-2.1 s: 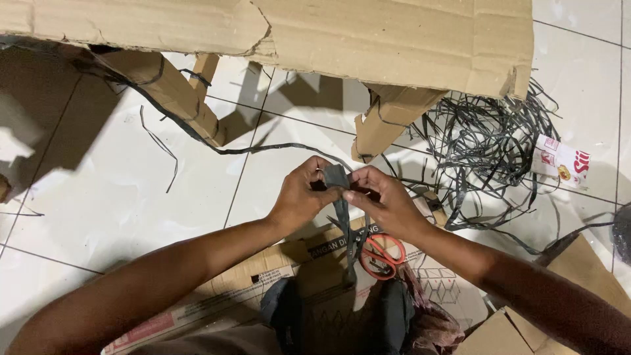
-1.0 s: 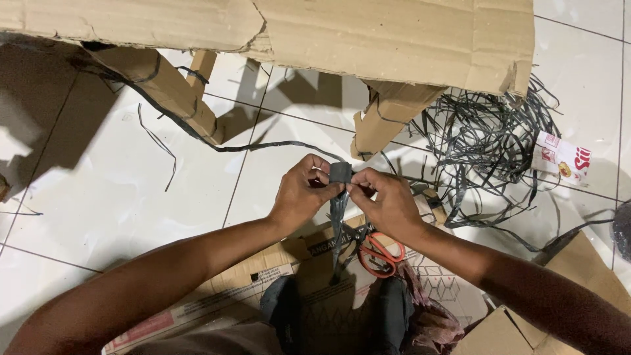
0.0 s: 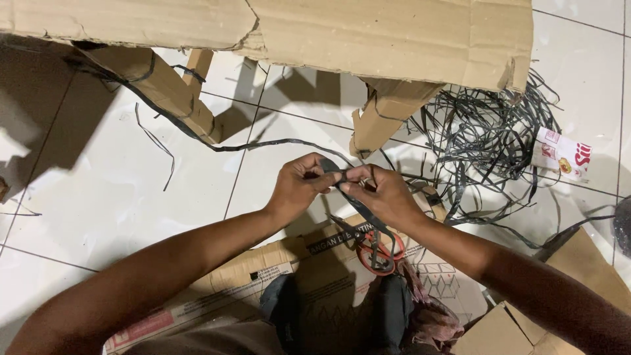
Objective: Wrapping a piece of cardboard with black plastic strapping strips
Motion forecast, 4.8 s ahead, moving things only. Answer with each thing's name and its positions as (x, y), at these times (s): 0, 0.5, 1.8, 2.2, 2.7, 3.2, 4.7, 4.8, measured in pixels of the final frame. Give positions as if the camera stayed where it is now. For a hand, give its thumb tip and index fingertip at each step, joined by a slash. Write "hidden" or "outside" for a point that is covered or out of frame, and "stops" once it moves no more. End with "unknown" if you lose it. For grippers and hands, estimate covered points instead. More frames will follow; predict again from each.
black plastic strapping strip: (341, 181) (340, 176) (348, 186) (353, 183) (347, 176) (299, 158) (332, 173) (334, 175)
left hand: (338, 175)/(332, 174) (335, 178)/(328, 175) (325, 163)/(330, 153) (321, 149)/(315, 135) (356, 179)/(347, 191) (296, 129)/(299, 139) (341, 168)/(340, 168) (345, 175)/(335, 181)
right hand: (345, 184)/(346, 174) (351, 182)/(349, 182) (387, 152)/(382, 155) (398, 147)/(394, 151) (376, 140)/(368, 150) (354, 276)/(361, 280) (337, 206)/(338, 196) (350, 186)/(347, 177)

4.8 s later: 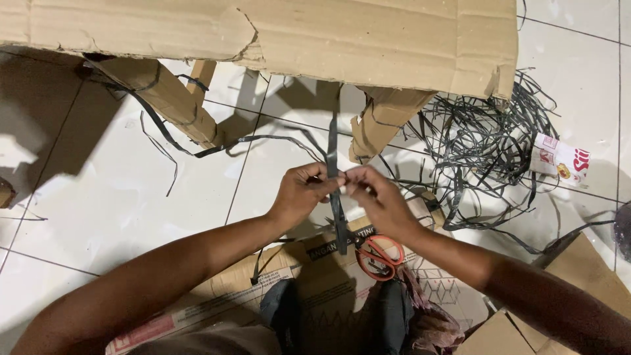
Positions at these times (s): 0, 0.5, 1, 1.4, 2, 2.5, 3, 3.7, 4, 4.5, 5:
black plastic strapping strip: (333, 179) (340, 181) (346, 183) (336, 172) (360, 171) (311, 175) (334, 169) (317, 170) (323, 171) (329, 179) (333, 187)
left hand: (344, 179)/(334, 185) (348, 188)/(336, 188) (344, 187)/(341, 193) (288, 138)/(291, 142) (321, 170)/(320, 174) (311, 156)/(329, 170) (313, 159)/(327, 165) (275, 168)/(268, 168) (264, 158)/(248, 133) (317, 156)/(334, 167) (299, 183)/(297, 180)
right hand: (348, 190)/(346, 181) (353, 176)/(350, 178) (346, 178)/(348, 180) (392, 156)/(390, 164) (396, 157)/(390, 161) (329, 216)/(329, 208) (354, 170)/(348, 172) (362, 194)/(359, 192) (356, 194)/(349, 202) (334, 204)/(328, 218) (410, 188)/(408, 200)

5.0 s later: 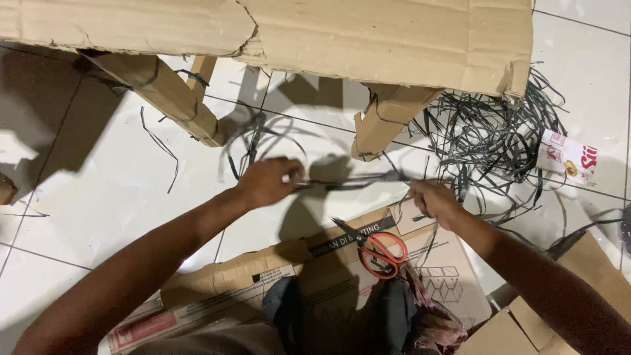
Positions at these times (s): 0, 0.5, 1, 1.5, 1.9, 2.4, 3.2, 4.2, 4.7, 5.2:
black plastic strapping strip: (335, 183) (330, 180) (323, 177) (343, 186) (336, 155) (302, 149) (324, 167) (343, 170) (322, 144) (330, 142)
left hand: (301, 179)/(299, 176) (329, 190)/(319, 203) (304, 167)/(302, 180) (301, 199)/(298, 183) (256, 127)/(264, 127) (293, 181)/(278, 184) (311, 163)/(300, 180) (271, 170)/(272, 172) (195, 100)/(207, 105) (188, 91)/(190, 86)
right hand: (413, 184)/(411, 197) (353, 202)/(350, 197) (357, 202)/(354, 213) (439, 196)/(445, 201) (421, 209)/(433, 213) (385, 197)/(389, 201) (351, 212)/(357, 176) (421, 189)/(430, 200) (425, 194)/(435, 212) (457, 210)/(464, 225)

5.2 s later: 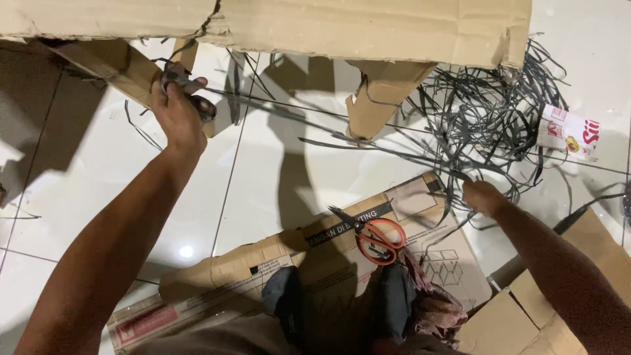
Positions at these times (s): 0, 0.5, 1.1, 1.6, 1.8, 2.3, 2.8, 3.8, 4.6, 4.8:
black plastic strapping strip: (325, 128) (252, 106) (325, 167) (286, 151) (284, 118) (328, 158) (321, 170) (343, 171) (341, 170) (329, 168)
left hand: (172, 81)/(174, 76) (232, 104)/(240, 95) (310, 140)/(322, 144) (288, 127)/(303, 132) (265, 116)/(277, 121) (307, 154)/(324, 137) (311, 130)/(330, 131) (262, 109)/(284, 116) (334, 215)/(323, 190) (339, 176)/(338, 166)
right hand: (459, 193)/(466, 207) (422, 197)/(431, 199) (376, 154)/(347, 167) (368, 190)/(383, 211) (399, 208)/(430, 212) (390, 201)/(352, 187) (329, 188)/(325, 165) (350, 199)/(355, 208) (339, 161)/(336, 158) (334, 180)/(328, 175)

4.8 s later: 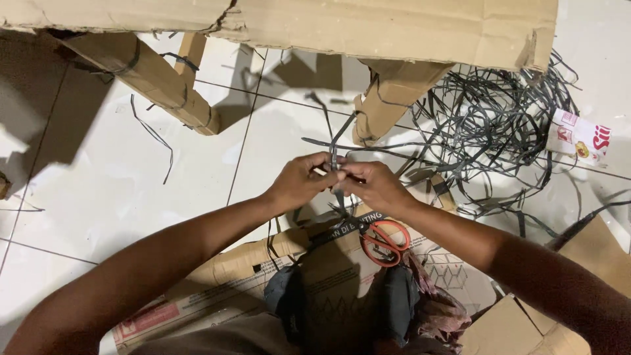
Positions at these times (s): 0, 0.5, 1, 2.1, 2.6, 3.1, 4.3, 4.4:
black plastic strapping strip: (334, 170) (337, 171) (349, 176) (339, 151) (353, 172) (353, 176) (342, 166) (344, 156)
left hand: (345, 179)/(344, 168) (301, 139)/(309, 155) (321, 194)/(309, 201) (277, 143)/(286, 152) (269, 164)/(260, 151) (339, 186)/(337, 174) (264, 161)/(268, 164) (254, 150)/(260, 147)
right hand: (339, 182)/(333, 177) (368, 151)/(360, 161) (402, 139)/(401, 143) (406, 138)/(400, 157) (381, 144)/(377, 167) (376, 124)/(361, 145) (413, 111)/(401, 124) (406, 106)/(390, 121)

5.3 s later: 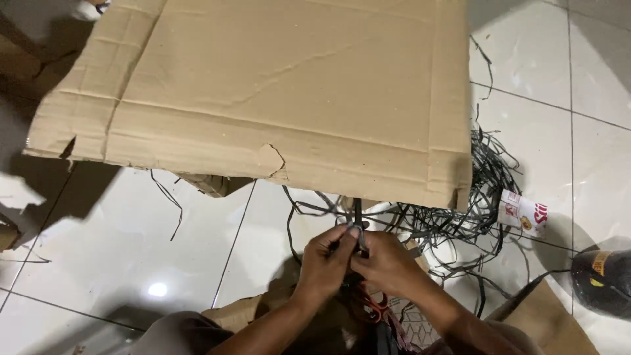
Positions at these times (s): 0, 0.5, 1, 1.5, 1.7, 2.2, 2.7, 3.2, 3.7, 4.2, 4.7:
black plastic strapping strip: (355, 232) (354, 212) (340, 227) (349, 235) (349, 238) (356, 222) (338, 228) (342, 219) (358, 243) (333, 244) (299, 246)
left hand: (356, 232)/(365, 234) (326, 206)/(331, 207) (346, 231)/(347, 238) (348, 242)/(351, 248) (363, 251)/(363, 256) (324, 224)/(321, 234) (327, 222)/(334, 231) (294, 206)/(296, 219) (340, 258)/(334, 256) (229, 180)/(237, 191) (64, 193)/(93, 198)
right hand: (348, 258)/(347, 259) (379, 213)/(381, 232) (380, 236)/(392, 203) (365, 240)/(362, 247) (362, 248)/(362, 259) (413, 195)/(398, 214) (349, 240)/(343, 237) (400, 194)/(391, 205) (397, 211)/(395, 218) (414, 265)/(419, 269) (446, 276)/(444, 274)

